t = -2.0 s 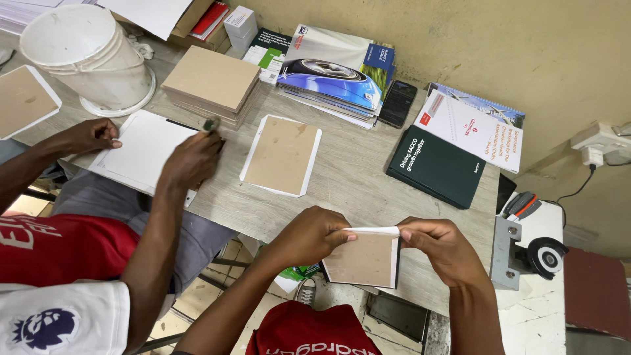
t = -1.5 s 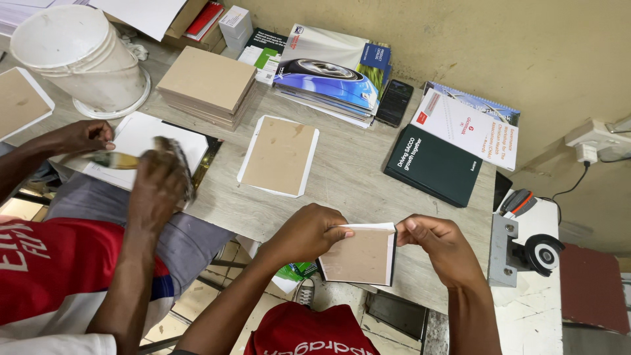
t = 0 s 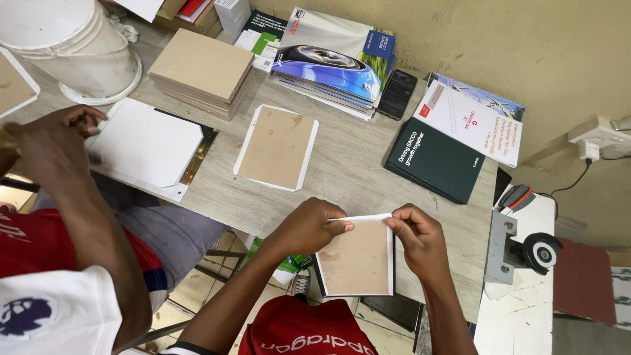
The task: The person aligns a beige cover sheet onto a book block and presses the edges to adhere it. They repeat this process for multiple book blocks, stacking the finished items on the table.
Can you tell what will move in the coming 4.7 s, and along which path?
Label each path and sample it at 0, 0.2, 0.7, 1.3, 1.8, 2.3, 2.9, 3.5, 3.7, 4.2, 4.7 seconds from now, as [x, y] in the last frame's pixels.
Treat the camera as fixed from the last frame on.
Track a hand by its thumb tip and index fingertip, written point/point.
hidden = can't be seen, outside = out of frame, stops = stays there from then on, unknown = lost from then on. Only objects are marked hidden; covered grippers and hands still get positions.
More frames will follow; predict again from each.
beige cover board with dark green edging: [355, 256] [357, 250] [348, 249] [363, 248] [345, 251] [337, 252] [329, 257] [329, 239] [342, 237] [344, 245] [340, 240]
left hand: [343, 227]/[344, 237] [344, 224]/[344, 233] [335, 225]/[334, 233] [337, 224]/[338, 201] [345, 214]/[335, 237] [341, 214]/[332, 232] [333, 208]/[340, 226] [306, 188]/[290, 212] [311, 184]/[298, 210] [309, 185]/[301, 216] [316, 185]/[299, 213]
right hand: [388, 218]/[389, 225] [383, 224]/[378, 223] [387, 213]/[379, 221] [417, 205]/[406, 212] [373, 211]/[372, 190] [343, 214]/[349, 215] [337, 213]/[335, 215] [402, 217]/[407, 192] [374, 246]/[367, 240] [374, 250]/[393, 268] [398, 224]/[380, 225]

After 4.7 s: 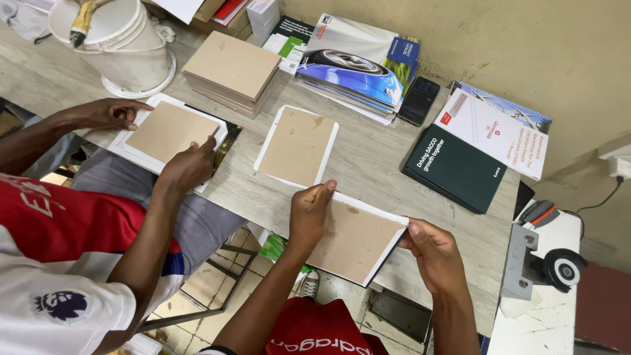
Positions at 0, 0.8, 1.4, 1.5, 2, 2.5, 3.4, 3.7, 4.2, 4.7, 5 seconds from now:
beige cover board with dark green edging: [353, 239] [353, 237] [361, 242] [362, 232] [360, 225] [363, 221] [367, 229] [366, 232] [368, 231] [368, 226] [369, 223]
left hand: [333, 182]/[315, 208] [316, 175]/[330, 201] [343, 193]/[348, 196] [347, 183]/[351, 183] [353, 188]/[355, 174] [375, 195]/[383, 182] [375, 207]/[376, 188] [377, 212]/[374, 190] [377, 211]/[366, 184] [373, 211]/[364, 192] [373, 211]/[365, 197]
right hand: [413, 227]/[393, 227] [398, 218]/[391, 210] [401, 211]/[398, 206] [402, 200]/[400, 196] [391, 199]/[398, 194] [380, 192]/[388, 182] [378, 208]/[385, 195] [387, 213]/[387, 192] [389, 207]/[376, 189] [377, 196]/[360, 184] [374, 188]/[356, 183]

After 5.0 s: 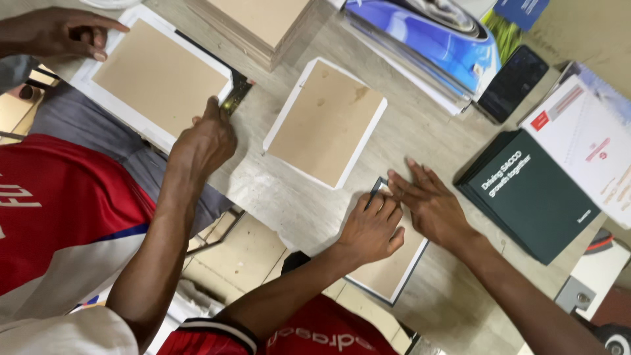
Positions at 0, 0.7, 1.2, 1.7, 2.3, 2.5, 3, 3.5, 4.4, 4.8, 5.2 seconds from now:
beige cover board with dark green edging: [392, 247] [387, 248] [384, 241] [386, 236] [388, 241] [473, 208] [526, 197] stops
beige cover board with white paper flaps: [324, 123] [324, 123] [324, 123] [324, 123] [324, 123] [324, 123] [324, 123] [324, 123] [336, 130] [368, 159] [386, 260]
left hand: [401, 230]/[396, 210] [402, 232]/[391, 207] [401, 230]/[401, 195] [401, 229]/[398, 191] [395, 208]/[376, 172] [365, 186]/[373, 174] [279, 153]/[279, 140] [285, 98]/[271, 98] [293, 125]/[288, 121] [347, 153]/[338, 79] [377, 227]/[386, 216]
right hand: [410, 199]/[388, 187] [409, 207]/[384, 185] [455, 253]/[442, 223] [430, 186]/[426, 210] [460, 232]/[446, 236] [555, 261]/[542, 258] [496, 269]/[497, 260] [374, 202]/[379, 185] [386, 183]/[390, 177] [400, 206]/[400, 187] [444, 280]/[432, 260]

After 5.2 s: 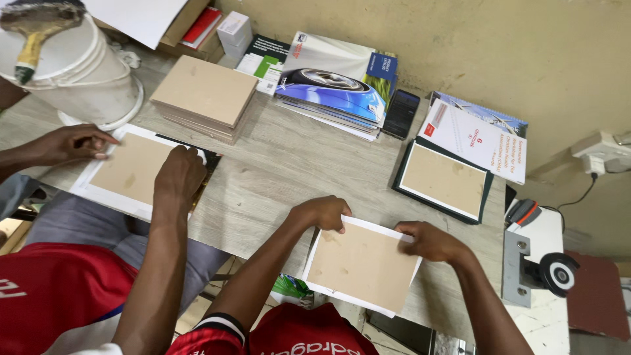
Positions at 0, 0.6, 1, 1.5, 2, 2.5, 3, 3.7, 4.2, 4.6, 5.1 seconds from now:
beige cover board with white paper flaps: [363, 265] [361, 239] [360, 239] [364, 241] [365, 238] [364, 243] [364, 240] [363, 241] [400, 280] [380, 293] [364, 270]
left hand: [343, 233]/[348, 225] [350, 205]/[345, 189] [376, 228]/[383, 215] [381, 234]/[388, 207] [376, 238]/[369, 201] [378, 244]/[360, 213] [382, 239]/[365, 202] [378, 236]/[362, 203] [370, 275]/[357, 251] [377, 254]/[393, 238] [350, 241]/[349, 231]
right hand: [403, 253]/[391, 242] [391, 234]/[396, 222] [388, 235]/[397, 216] [382, 235]/[387, 220] [379, 236]/[386, 217] [385, 240]/[391, 231] [385, 240]/[396, 231] [391, 285]/[393, 270] [391, 308]/[394, 302] [416, 291]/[398, 279] [406, 268]/[403, 254]

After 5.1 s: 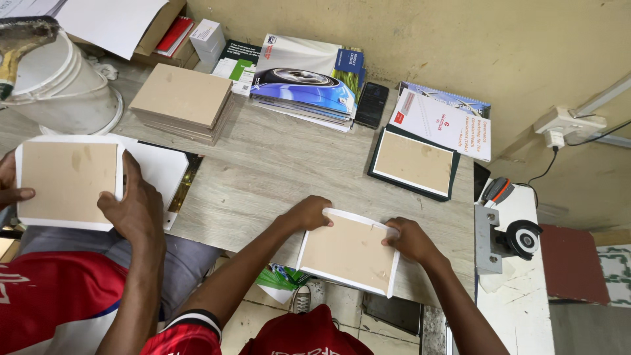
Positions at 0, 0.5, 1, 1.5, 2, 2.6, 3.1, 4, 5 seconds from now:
beige cover board with white paper flaps: [349, 251] [358, 233] [356, 230] [359, 231] [361, 237] [360, 235] [362, 239] [364, 238] [385, 252]
left hand: [332, 225]/[332, 216] [332, 205]/[333, 193] [357, 219]/[362, 203] [363, 220]/[370, 205] [377, 230]/[379, 217] [383, 231]/[377, 214] [372, 232]/[347, 202] [371, 232]/[344, 200] [364, 215]/[347, 225]
right hand: [386, 244]/[383, 231] [393, 225]/[393, 218] [382, 230]/[383, 206] [378, 225]/[378, 210] [379, 230]/[383, 216] [382, 231]/[391, 218] [389, 226]/[392, 221] [399, 246]/[396, 224] [406, 271]/[420, 294]

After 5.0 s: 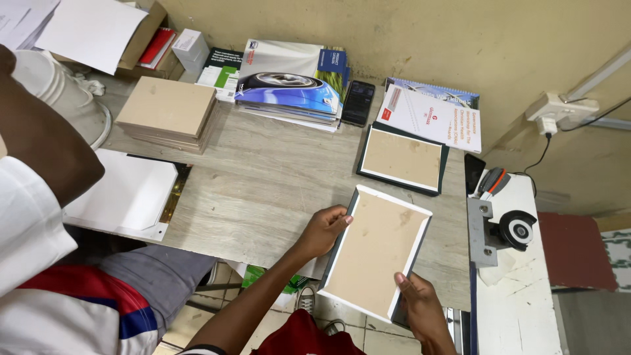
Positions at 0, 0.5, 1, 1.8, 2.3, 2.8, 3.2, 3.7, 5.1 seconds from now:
beige cover board with white paper flaps: [375, 252] [380, 263] [359, 255] [373, 278] [373, 281] [373, 283] [371, 285] [367, 283] [312, 260]
left hand: [351, 217]/[335, 227] [347, 233]/[331, 245] [307, 212]/[322, 184] [366, 231]/[358, 234] [370, 230]/[361, 240] [365, 228]/[361, 239] [368, 233]/[361, 241] [352, 228]/[364, 237] [274, 228]/[264, 253]
right hand: [397, 271]/[412, 294] [431, 236]/[424, 227] [402, 225]/[387, 233] [370, 238]/[369, 254] [370, 242]/[379, 260] [370, 243]/[386, 260] [371, 246]/[376, 265] [372, 247]/[394, 263] [385, 207]/[362, 213]

